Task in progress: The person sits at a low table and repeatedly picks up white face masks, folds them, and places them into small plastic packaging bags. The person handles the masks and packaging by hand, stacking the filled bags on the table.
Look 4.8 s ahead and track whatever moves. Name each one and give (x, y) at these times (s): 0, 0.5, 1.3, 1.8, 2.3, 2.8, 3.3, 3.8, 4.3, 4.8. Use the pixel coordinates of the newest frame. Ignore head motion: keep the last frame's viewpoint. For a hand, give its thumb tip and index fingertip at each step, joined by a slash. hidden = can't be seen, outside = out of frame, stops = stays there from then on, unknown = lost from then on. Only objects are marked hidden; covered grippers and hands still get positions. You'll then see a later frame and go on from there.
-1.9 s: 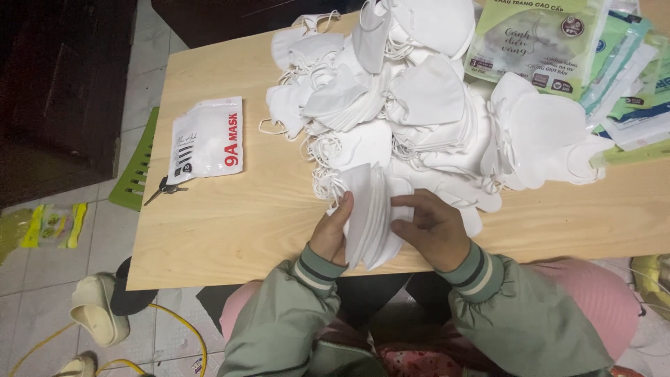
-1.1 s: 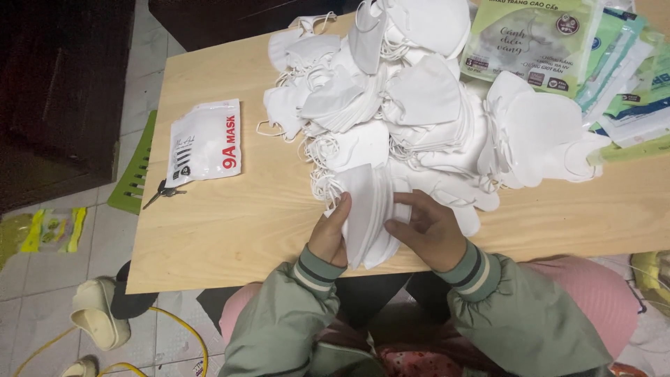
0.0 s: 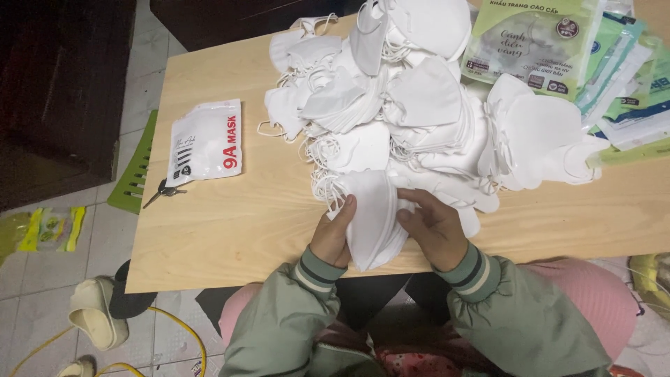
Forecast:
stack of white face masks: (372, 218) (372, 218) (376, 216) (340, 194) (355, 210) (365, 219) (351, 222) (345, 233) (337, 225) (485, 217)
left hand: (350, 198)/(362, 194) (350, 198)/(361, 194) (366, 210)/(358, 192) (327, 194)/(317, 180) (323, 192)/(318, 177) (354, 235)/(359, 211) (373, 238)/(342, 200) (353, 246)/(324, 215) (320, 291)/(330, 277) (481, 102)/(481, 91)
right hand: (411, 215)/(404, 196) (411, 207)/(399, 192) (409, 199)/(410, 170) (462, 119)/(450, 108) (402, 188)/(392, 180) (377, 234)/(384, 179) (369, 241)/(375, 201) (370, 245)/(373, 207) (388, 241)/(408, 192) (495, 225)/(494, 200)

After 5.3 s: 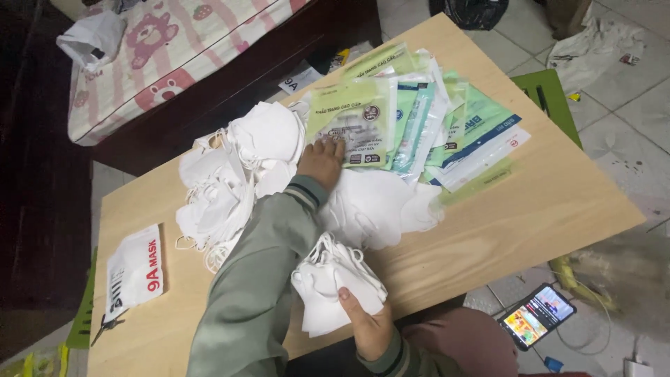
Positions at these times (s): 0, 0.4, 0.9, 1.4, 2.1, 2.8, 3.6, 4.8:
stack of white face masks: (335, 287) (331, 282) (321, 283) (311, 292) (264, 339) (246, 354) (243, 351) hidden
light green mask packaging bag: (351, 123) (299, 183) (216, 318) (186, 344) (200, 348) (176, 358) (238, 351) (129, 287)
left hand: (336, 158)/(338, 137) (236, 239)/(257, 197) (175, 355)/(184, 331) (233, 305)/(200, 300) (222, 347)/(222, 333) (201, 367)/(193, 344) (266, 376)/(250, 348) (130, 292)/(150, 296)
right hand: (343, 294)/(340, 271) (335, 291)/(334, 263) (312, 290)/(335, 270) (305, 298)/(324, 278) (293, 326)/(284, 313) (243, 350)/(248, 328) (280, 309)/(273, 304) (278, 303)/(273, 291)

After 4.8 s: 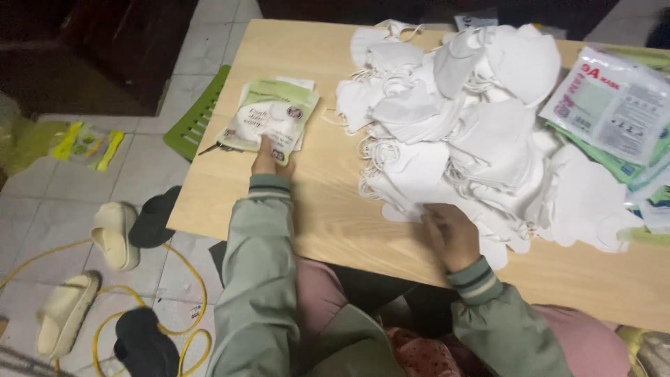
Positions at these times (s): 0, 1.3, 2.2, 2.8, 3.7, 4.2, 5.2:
stack of white face masks: hidden (405, 114) (423, 193) (433, 212) (389, 192) (416, 215) (392, 184)
left hand: (267, 125)/(268, 139) (366, 195)/(368, 188) (393, 187)/(396, 180) (433, 197)/(439, 190) (360, 173)/(364, 151) (402, 192)/(408, 181) (363, 167)/(376, 158)
right hand: (426, 219)/(425, 206) (423, 131)/(412, 115) (440, 201)/(460, 169) (442, 199)/(443, 190) (478, 184)/(481, 180) (437, 208)/(438, 199) (446, 207)/(452, 195)

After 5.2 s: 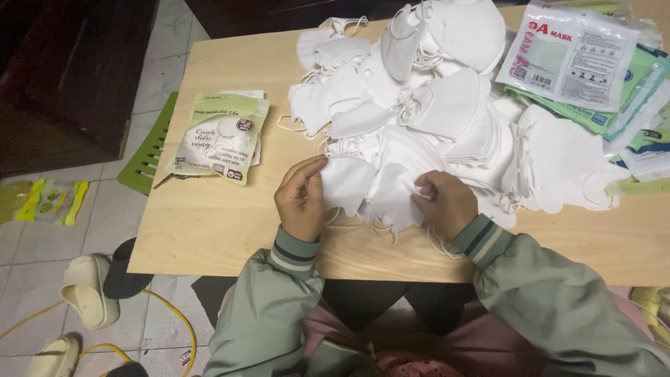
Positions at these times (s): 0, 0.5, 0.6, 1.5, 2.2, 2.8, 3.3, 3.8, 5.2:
stack of white face masks: (348, 184) (378, 213) (376, 213) (340, 176) (357, 192) (343, 180) (341, 178) (362, 198) (369, 205)
left hand: (314, 172)/(326, 160) (376, 200)/(370, 182) (364, 192)/(365, 183) (308, 170)/(318, 156) (329, 177)/(334, 165) (313, 175)/(325, 163) (333, 174)/(330, 159) (340, 180)/(345, 172) (348, 183)/(349, 174)
right hand: (416, 199)/(420, 186) (401, 217)/(404, 199) (401, 216)/(404, 197) (422, 198)/(422, 188) (418, 195)/(422, 176) (424, 199)/(425, 182) (419, 212)/(417, 199) (418, 192)/(420, 177) (418, 209)/(413, 203)

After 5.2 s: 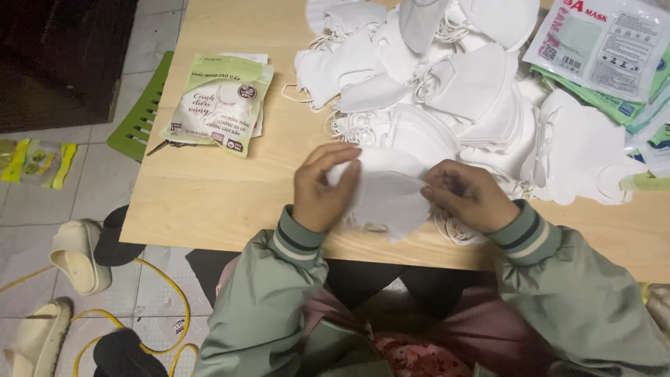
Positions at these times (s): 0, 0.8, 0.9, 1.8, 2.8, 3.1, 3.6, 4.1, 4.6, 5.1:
stack of white face masks: (379, 186) (353, 164) (352, 163) (363, 177) (351, 178) (348, 177) (338, 175) (369, 194) (354, 184) (360, 186)
left hand: (358, 163)/(361, 152) (314, 150)/(317, 140) (315, 151)/(317, 141) (330, 164)/(345, 153) (318, 164)/(332, 155) (315, 166)/(329, 157) (310, 165)/(323, 152) (346, 176)/(349, 165) (325, 163)/(336, 155) (338, 165)/(345, 159)
right hand: (429, 193)/(425, 187) (428, 182)/(439, 155) (429, 182)/(440, 155) (426, 211)/(422, 202) (435, 175)/(436, 170) (429, 176)/(438, 155) (441, 179)/(435, 170) (420, 180)/(423, 166) (425, 176)/(434, 166) (434, 197)/(435, 190)

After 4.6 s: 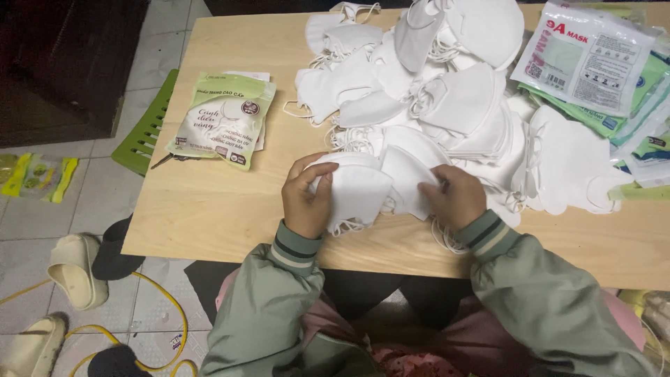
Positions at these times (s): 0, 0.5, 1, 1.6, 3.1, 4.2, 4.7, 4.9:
stack of white face masks: (356, 192) (361, 194) (371, 200) (364, 198) (403, 220) (408, 244) (402, 225) (403, 226)
left hand: (329, 172)/(339, 164) (341, 174)/(347, 168) (345, 183)/(347, 171) (342, 176)/(349, 169) (414, 247)/(395, 194) (401, 236)/(402, 219) (377, 202)/(385, 193) (376, 203)/(385, 195)
right hand: (423, 186)/(432, 176) (433, 206)/(433, 198) (429, 187)/(441, 159) (466, 168)/(465, 164) (389, 244)/(414, 195) (414, 245)/(425, 207) (440, 235)/(445, 204) (443, 233)/(445, 207)

